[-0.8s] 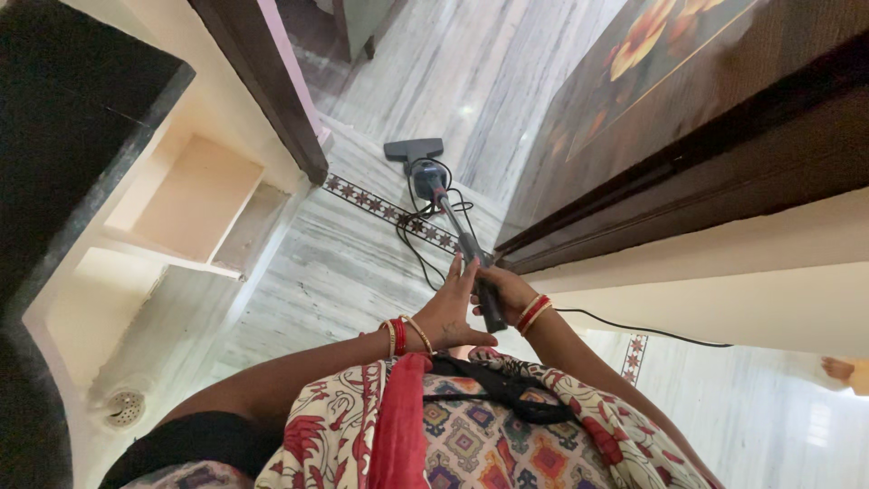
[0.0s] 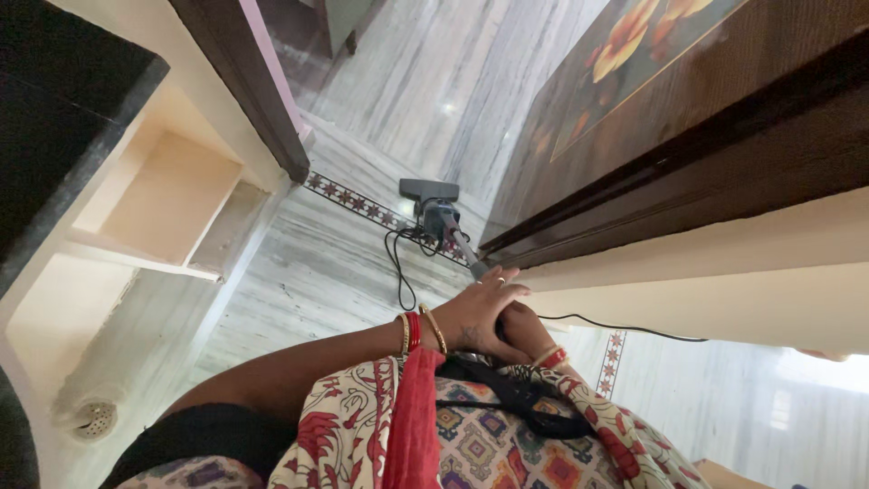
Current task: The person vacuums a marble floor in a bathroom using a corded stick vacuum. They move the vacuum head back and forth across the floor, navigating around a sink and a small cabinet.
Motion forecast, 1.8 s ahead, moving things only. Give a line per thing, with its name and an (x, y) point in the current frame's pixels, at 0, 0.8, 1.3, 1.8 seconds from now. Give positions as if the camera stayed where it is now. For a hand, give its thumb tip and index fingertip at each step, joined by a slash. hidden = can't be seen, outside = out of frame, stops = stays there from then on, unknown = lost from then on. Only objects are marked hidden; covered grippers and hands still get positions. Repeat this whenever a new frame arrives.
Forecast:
grey corded stick vacuum: (441, 223) (418, 239) (391, 229) (403, 271)
left hand: (516, 363)/(523, 291) (498, 377)/(532, 312) (404, 368)/(438, 305) (464, 421)/(485, 347)
right hand: (498, 322)/(485, 300) (480, 318)/(474, 296) (424, 297)/(434, 278) (476, 353)/(490, 322)

